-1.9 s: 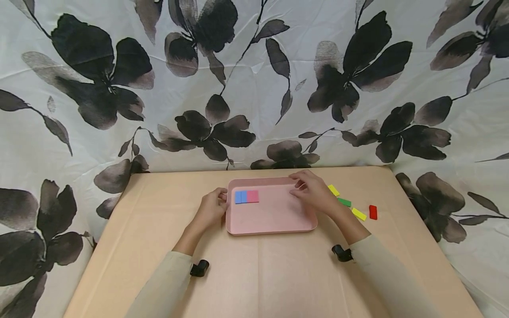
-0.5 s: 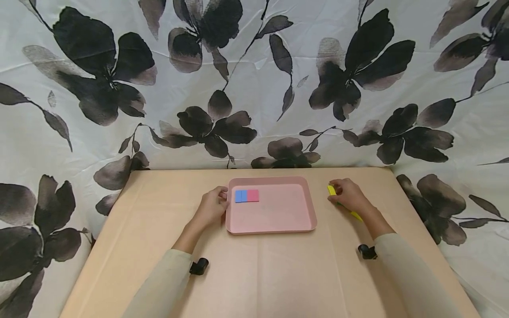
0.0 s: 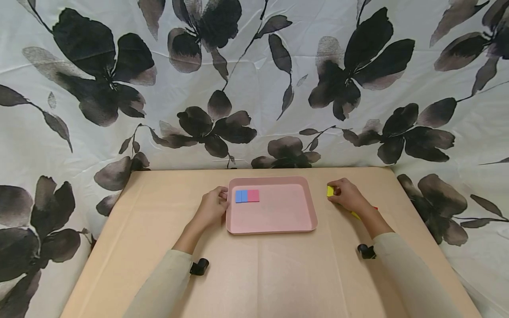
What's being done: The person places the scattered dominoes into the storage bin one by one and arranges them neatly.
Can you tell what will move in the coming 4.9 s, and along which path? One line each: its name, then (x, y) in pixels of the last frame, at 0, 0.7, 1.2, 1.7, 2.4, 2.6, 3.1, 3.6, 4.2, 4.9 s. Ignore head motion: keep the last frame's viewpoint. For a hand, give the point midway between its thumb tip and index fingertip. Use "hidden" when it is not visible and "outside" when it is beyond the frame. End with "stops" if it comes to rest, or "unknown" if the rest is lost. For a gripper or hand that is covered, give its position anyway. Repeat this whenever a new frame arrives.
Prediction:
yellow domino: (330, 191) (328, 188) (314, 183) (295, 184) (271, 191) (268, 193) (264, 194) stops
right hand: (328, 192) (326, 190) (312, 184) (293, 186) (268, 193) (265, 195) (261, 197) stops

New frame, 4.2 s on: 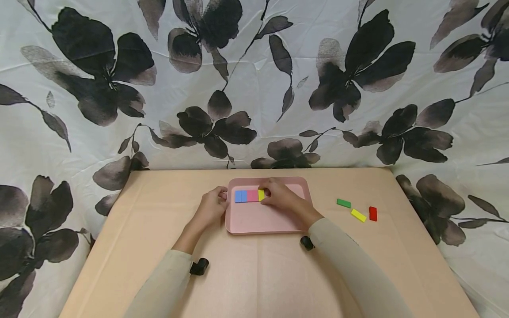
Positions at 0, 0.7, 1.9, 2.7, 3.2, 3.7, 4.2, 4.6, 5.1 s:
yellow domino: (359, 216) (359, 216) (359, 216) (359, 216) (356, 221) (356, 224) (353, 222) (347, 219) (329, 208)
right hand: (258, 197) (258, 198) (323, 195) (353, 215) (352, 222) (353, 226) (351, 226) (344, 222) (326, 211)

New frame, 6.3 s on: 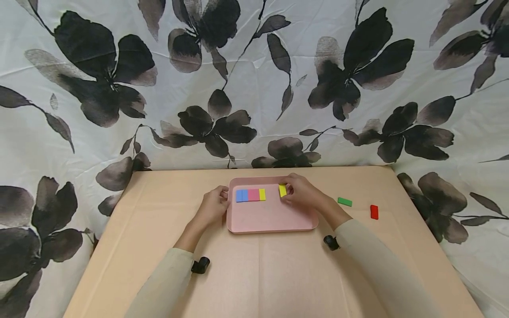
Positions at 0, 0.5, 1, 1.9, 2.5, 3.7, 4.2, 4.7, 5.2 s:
yellow domino: (282, 190) (271, 193) stops
right hand: (279, 193) (269, 195) (266, 196) (265, 196) (278, 189) (341, 201) (342, 207) (339, 208) (337, 207)

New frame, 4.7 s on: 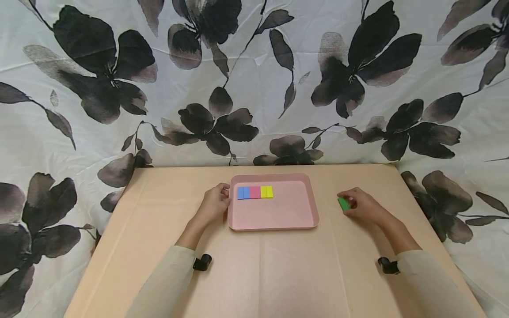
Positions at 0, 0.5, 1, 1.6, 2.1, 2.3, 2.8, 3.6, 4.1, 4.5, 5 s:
green domino: (344, 203) (341, 201) (329, 193) (305, 184) (287, 188) (284, 189) (277, 191) stops
right hand: (341, 205) (339, 204) (327, 195) (302, 185) (284, 189) (280, 191) (274, 193) stops

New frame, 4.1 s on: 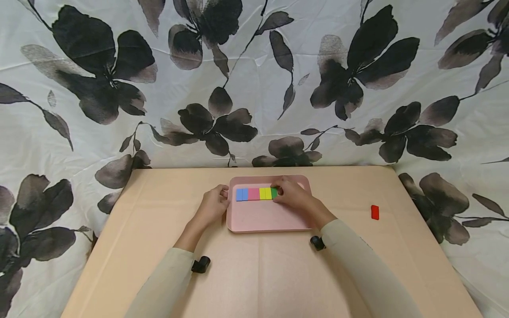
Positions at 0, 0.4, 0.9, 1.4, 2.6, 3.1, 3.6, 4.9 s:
red domino: (375, 212) (375, 212) (375, 212) (375, 212) (375, 212) (376, 211) (375, 211) (325, 191)
right hand: (270, 196) (270, 195) (273, 193) (293, 183) (363, 200) (371, 213) (372, 215) (320, 193)

